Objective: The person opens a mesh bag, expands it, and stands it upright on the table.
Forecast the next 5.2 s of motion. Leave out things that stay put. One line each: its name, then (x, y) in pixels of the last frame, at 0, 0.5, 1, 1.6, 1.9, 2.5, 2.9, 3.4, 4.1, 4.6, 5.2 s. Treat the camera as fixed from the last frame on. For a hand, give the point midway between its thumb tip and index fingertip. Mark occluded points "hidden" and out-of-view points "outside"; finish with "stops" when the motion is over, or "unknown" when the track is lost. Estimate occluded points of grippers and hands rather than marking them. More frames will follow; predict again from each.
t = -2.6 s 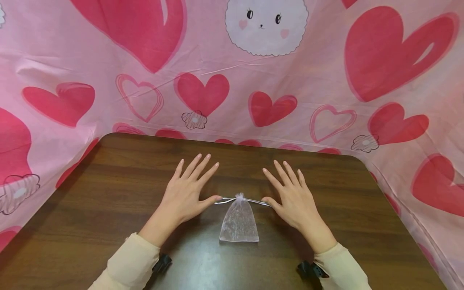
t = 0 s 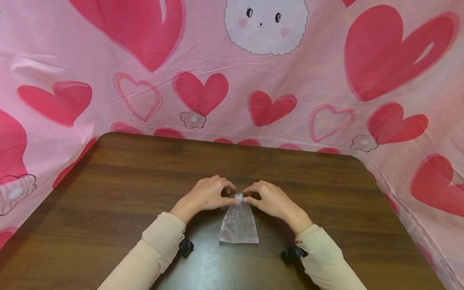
sheer pale pink mesh drawstring bag: (239, 221) (238, 223) (238, 224) (235, 226) (233, 225) (233, 221) (237, 219) (241, 218) (249, 211) (246, 209) (245, 209)
right hand: (243, 199) (243, 202) (245, 201) (244, 200) (244, 199) (246, 195) (248, 195) (247, 196) (250, 194) stops

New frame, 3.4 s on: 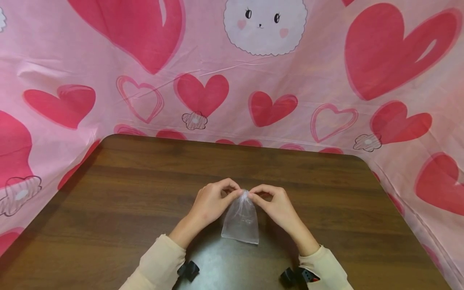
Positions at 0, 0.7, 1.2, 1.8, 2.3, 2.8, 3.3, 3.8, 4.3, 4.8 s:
sheer pale pink mesh drawstring bag: (241, 218) (249, 212) (247, 210) (245, 209) (245, 210) (247, 209) (245, 208) stops
left hand: (241, 194) (242, 195) (239, 192) (237, 190) (236, 190) (236, 189) (234, 189) (233, 187) stops
right hand: (248, 196) (251, 194) (251, 192) (251, 192) (253, 191) (255, 191) (255, 190) (258, 190) stops

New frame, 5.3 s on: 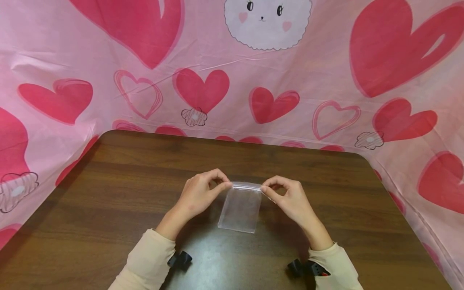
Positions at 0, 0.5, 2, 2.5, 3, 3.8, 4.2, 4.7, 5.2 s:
sheer pale pink mesh drawstring bag: (241, 208) (242, 210) (242, 212) (242, 203) (244, 198) (243, 187) (248, 184) (249, 181) (245, 174)
right hand: (262, 190) (263, 191) (263, 194) (264, 189) (266, 186) (261, 188) (264, 183) (265, 181) (260, 186)

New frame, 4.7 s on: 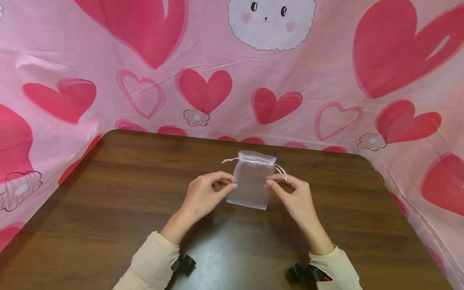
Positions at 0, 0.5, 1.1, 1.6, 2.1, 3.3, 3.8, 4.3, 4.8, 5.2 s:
sheer pale pink mesh drawstring bag: (252, 181) (248, 175) (250, 180) (251, 181) (255, 180) (249, 197) (249, 203) (246, 202) (249, 199) (250, 200)
left hand: (236, 186) (232, 179) (233, 182) (232, 179) (237, 185) (235, 183) (241, 191) (240, 191) (242, 195) (247, 197)
right hand: (268, 182) (263, 187) (267, 183) (266, 185) (269, 182) (264, 186) (259, 190) (258, 191) stops

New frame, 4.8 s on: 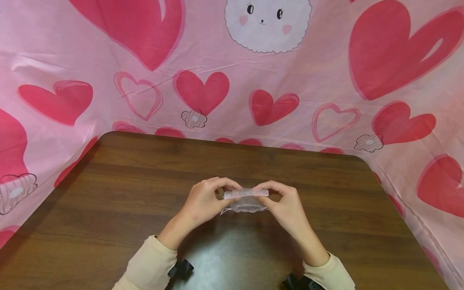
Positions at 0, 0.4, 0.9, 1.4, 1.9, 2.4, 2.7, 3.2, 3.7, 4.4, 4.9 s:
sheer pale pink mesh drawstring bag: (246, 201) (247, 201) (245, 206) (242, 202) (241, 197) (237, 189) (240, 193) (243, 196) (245, 194) (242, 194) (241, 193)
right hand: (255, 194) (254, 196) (250, 200) (257, 191) (249, 196) (246, 199) (248, 198) (249, 195) (251, 195) (248, 199) (247, 195)

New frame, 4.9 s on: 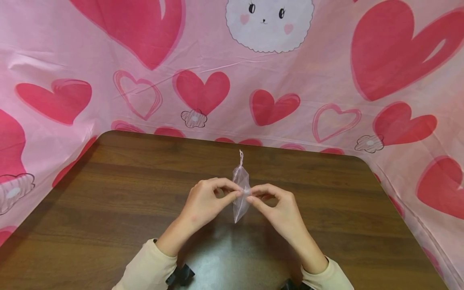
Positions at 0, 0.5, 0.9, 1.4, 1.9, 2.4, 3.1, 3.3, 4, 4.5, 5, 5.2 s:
sheer pale pink mesh drawstring bag: (241, 194) (244, 198) (245, 200) (248, 201) (243, 205) (243, 201) (247, 200) (247, 200) (240, 200) (245, 201) stops

